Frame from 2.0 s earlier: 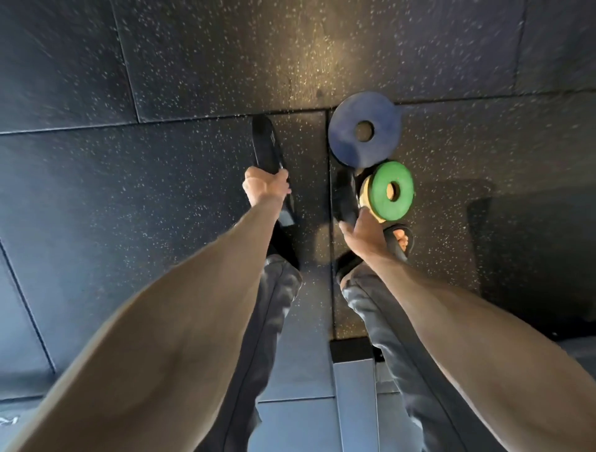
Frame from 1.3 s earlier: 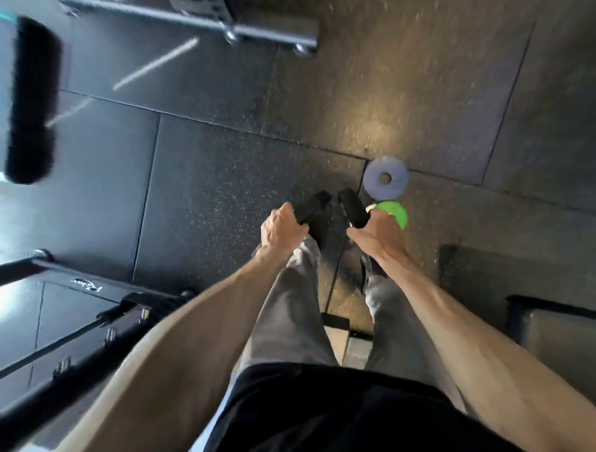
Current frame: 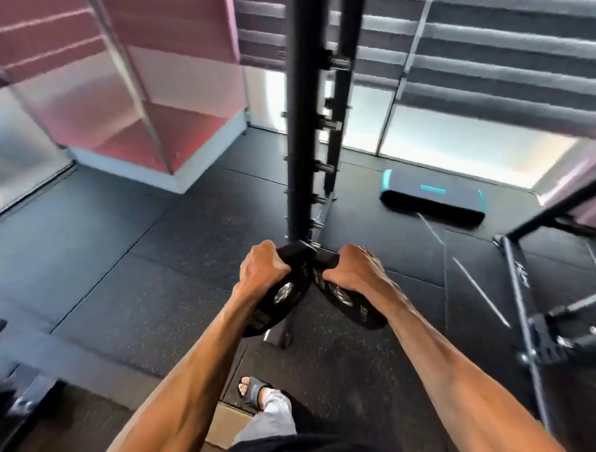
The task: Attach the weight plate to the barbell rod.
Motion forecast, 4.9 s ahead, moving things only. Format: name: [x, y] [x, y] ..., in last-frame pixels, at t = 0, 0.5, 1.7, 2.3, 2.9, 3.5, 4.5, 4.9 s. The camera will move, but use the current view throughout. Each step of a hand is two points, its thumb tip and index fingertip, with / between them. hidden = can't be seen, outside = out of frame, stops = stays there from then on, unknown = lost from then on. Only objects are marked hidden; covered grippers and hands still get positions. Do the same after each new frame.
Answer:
black 5 kg weight plate: [283, 291] [95, 192] outside outside outside outside outside outside
black 2.5 kg weight plate: [343, 294] [176, 199] [154, 5] [221, 15] [244, 18] [238, 2] outside outside
left hand: [277, 267]/[273, 263] [110, 193]/[108, 194] outside outside outside outside outside outside
right hand: [320, 272]/[332, 271] [155, 183]/[167, 181] outside outside/[223, 5] [259, 1]/[254, 7] outside/[257, 9] outside outside

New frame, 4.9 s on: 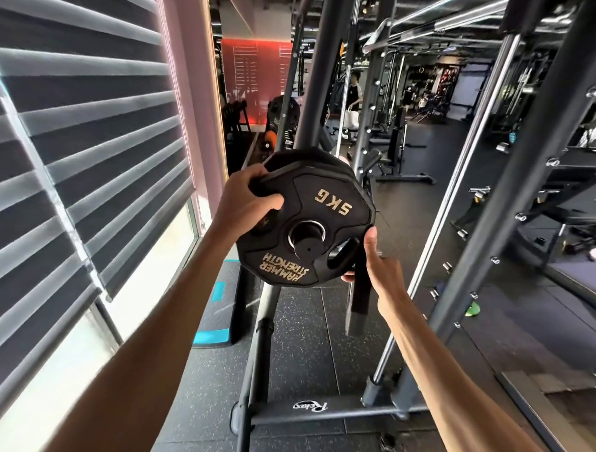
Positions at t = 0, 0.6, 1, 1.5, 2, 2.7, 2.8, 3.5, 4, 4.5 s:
black 5 kg weight plate: [306, 230] [305, 217] [305, 218] [303, 173] [303, 173] [303, 173] [303, 173] [303, 173] hidden hidden
black 2.5 kg weight plate: [359, 291] [345, 290] [326, 355] [307, 316] [310, 254] [308, 234] [307, 230] [298, 225] [298, 225] hidden
left hand: [280, 200]/[276, 189] [285, 182]/[289, 137] [250, 223]/[238, 207] [239, 245]/[263, 276] [220, 182]/[254, 215] [232, 168]/[261, 198] [233, 166]/[259, 195] [348, 257]/[353, 256] outside outside
right hand: [367, 227]/[349, 253] [355, 235]/[342, 261] [314, 335]/[326, 339] [287, 286]/[313, 300] [319, 201]/[353, 234] [327, 186]/[343, 185] [326, 184]/[342, 184] [339, 356]/[355, 365] outside outside

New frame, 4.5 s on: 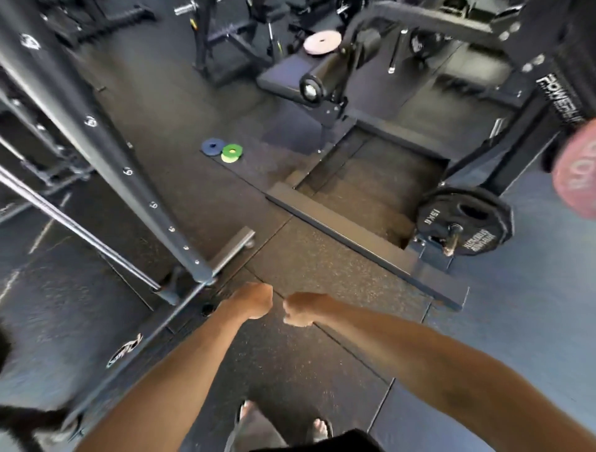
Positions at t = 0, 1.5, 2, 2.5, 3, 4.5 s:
left hand: [262, 291]/[263, 297] [258, 112]/[259, 117] [221, 91]/[223, 97] [205, 95]/[209, 98] [221, 138]/[217, 144] [225, 149]/[220, 156]
right hand: [286, 314]/[297, 314] [267, 113]/[270, 118] [228, 87]/[231, 91] [213, 91]/[217, 91] [217, 127]/[218, 129] [217, 141]/[213, 140]

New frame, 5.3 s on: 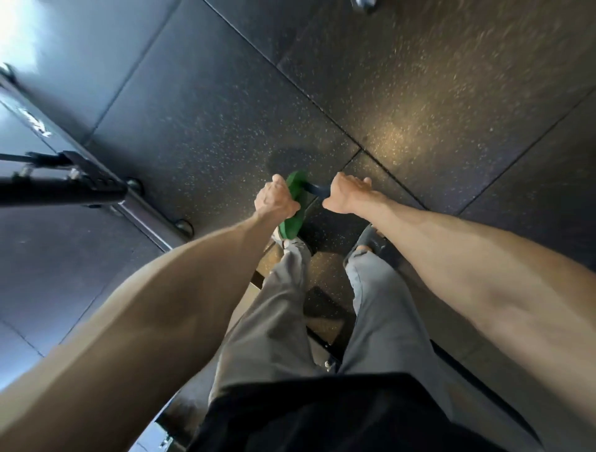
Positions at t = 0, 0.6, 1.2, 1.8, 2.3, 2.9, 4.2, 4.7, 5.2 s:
blue weight plate: [319, 191] [235, 250] [38, 346] outside outside outside outside outside outside
green weight plate: [293, 205] [176, 266] [23, 391] outside outside outside outside outside outside
left hand: [295, 206]/[278, 188] [166, 276]/[143, 264] [15, 414]/outside outside outside outside outside unknown
right hand: [326, 201]/[339, 187] [209, 274]/[229, 265] [25, 375]/[27, 357] outside outside outside outside outside outside

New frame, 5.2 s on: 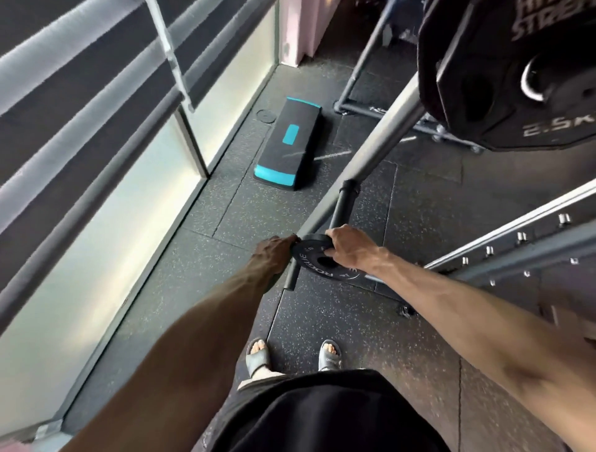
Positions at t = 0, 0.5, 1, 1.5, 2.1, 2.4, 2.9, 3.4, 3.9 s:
blue weight plate: [326, 260] [329, 227] [332, 196] [348, 192] stops
green weight plate: [277, 275] [286, 250] [285, 251] [298, 257] [307, 286] [316, 278] [325, 253] [332, 237] [335, 238]
small cream weight plate: hidden hidden [275, 263] [280, 277] [286, 286] [275, 279] [289, 278] [326, 262] [335, 254]
left hand: [293, 245]/[296, 243] [286, 237]/[295, 222] [279, 237]/[275, 235] [298, 251]/[290, 251] [320, 249]/[296, 266] [294, 250]/[279, 257] [286, 249]/[285, 252] [306, 246]/[307, 253] [309, 242]/[315, 250]
right hand: [328, 250]/[329, 246] [345, 226]/[340, 216] [338, 196]/[344, 185] [288, 283]/[297, 268] [297, 290]/[300, 288] [316, 269]/[318, 267] [338, 246]/[338, 238] [355, 243]/[353, 236] [358, 260]/[361, 261]

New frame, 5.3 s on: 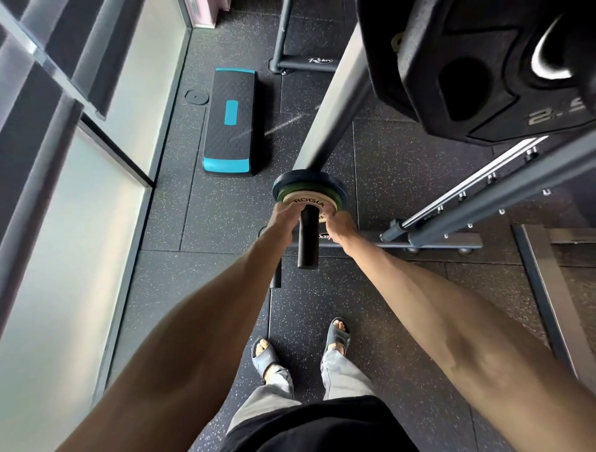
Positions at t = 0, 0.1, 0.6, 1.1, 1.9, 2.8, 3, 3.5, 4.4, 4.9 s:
black 2.5 kg weight plate: [540, 61] [540, 61] [540, 61] [540, 61] [540, 61] outside outside outside outside outside
small cream weight plate: [309, 203] [310, 204] [310, 194] [310, 190] [331, 231] stops
left hand: [306, 206]/[303, 206] [311, 207]/[309, 202] [306, 205]/[306, 198] [312, 198]/[314, 195] outside [436, 97]/outside [442, 90]/outside unknown
right hand: [326, 207]/[323, 226] [328, 207]/[322, 219] [328, 193]/[324, 202] [317, 196]/[310, 197] [409, 189]/[420, 147] outside outside outside outside unknown

